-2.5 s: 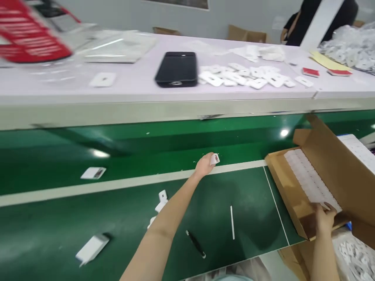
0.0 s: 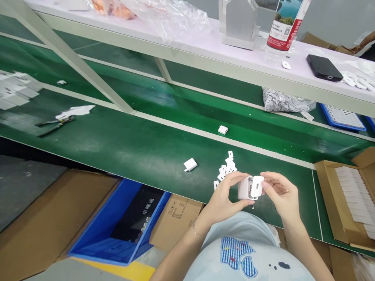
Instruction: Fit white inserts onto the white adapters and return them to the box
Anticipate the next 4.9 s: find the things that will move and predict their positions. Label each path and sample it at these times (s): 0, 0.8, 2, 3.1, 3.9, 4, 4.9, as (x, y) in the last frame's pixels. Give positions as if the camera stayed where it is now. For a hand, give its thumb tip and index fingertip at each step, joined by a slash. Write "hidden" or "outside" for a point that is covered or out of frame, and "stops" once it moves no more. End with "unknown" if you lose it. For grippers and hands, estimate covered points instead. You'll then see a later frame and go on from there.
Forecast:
white power adapter: (246, 188) (250, 194) (283, 183) (369, 226) hidden hidden hidden
white power adapter: (223, 130) (223, 130) (223, 130) (223, 130) (282, 144) (257, 151) (181, 173)
left hand: (252, 202)/(246, 176) (253, 203)/(259, 211) (289, 197)/(282, 175) (280, 155)/(282, 151) (269, 155)/(266, 146) (253, 159)/(247, 151) (197, 183)/(195, 164)
right hand: (261, 183)/(258, 177) (255, 190)/(252, 176) (293, 193)/(283, 183) (364, 221)/(374, 226) (306, 183)/(306, 176) (281, 179)/(277, 173) (239, 164)/(239, 166)

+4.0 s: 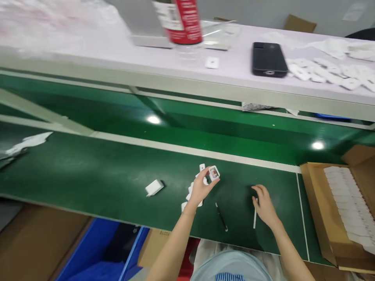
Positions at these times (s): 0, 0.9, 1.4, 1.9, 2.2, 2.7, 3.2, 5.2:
white power adapter: (213, 173) (175, 205) (191, 201) (190, 200) (189, 200) (197, 198) (206, 209) hidden
white slotted insert: hidden (207, 187) (166, 216) (110, 238) (108, 239) (99, 256) hidden hidden
left hand: (218, 178)/(212, 168) (97, 252)/(99, 221) (135, 235)/(124, 216) (122, 239)/(87, 230) (112, 241)/(91, 248) (100, 261)/(58, 243) outside/(113, 235) (155, 196)/(153, 187)
right hand: (255, 197)/(251, 189) (208, 182)/(210, 183) (156, 227)/(172, 205) (110, 246)/(103, 234) (108, 247)/(103, 232) (111, 250)/(123, 225) outside/(83, 270) unknown

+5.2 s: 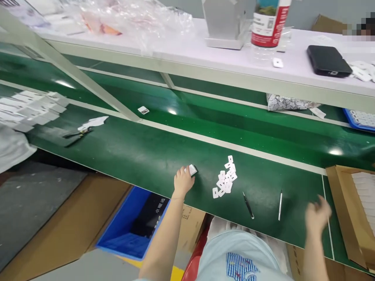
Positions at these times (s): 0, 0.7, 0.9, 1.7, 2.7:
white power adapter: (192, 169) (164, 177) (150, 176) (181, 241) outside
left hand: (194, 176)/(192, 169) (195, 186)/(194, 170) (185, 180)/(191, 169) (223, 214)/(219, 191) outside

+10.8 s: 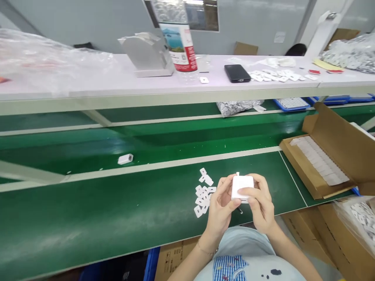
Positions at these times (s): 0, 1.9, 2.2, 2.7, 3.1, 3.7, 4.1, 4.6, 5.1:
white power adapter: (125, 159) (125, 159) (125, 159) (125, 159) (120, 119) (172, 158) (201, 174) (223, 184) (239, 180)
white slotted insert: hidden hidden hidden (205, 180) (204, 180) (187, 163) (202, 173) (228, 186) hidden
left hand: (239, 199)/(237, 176) (235, 208)/(236, 208) (217, 217)/(220, 214) (171, 175)/(170, 170) (175, 151)/(173, 148) (192, 169)/(179, 160) (209, 179)/(195, 171) (232, 186)/(226, 186) (228, 194)/(230, 165)

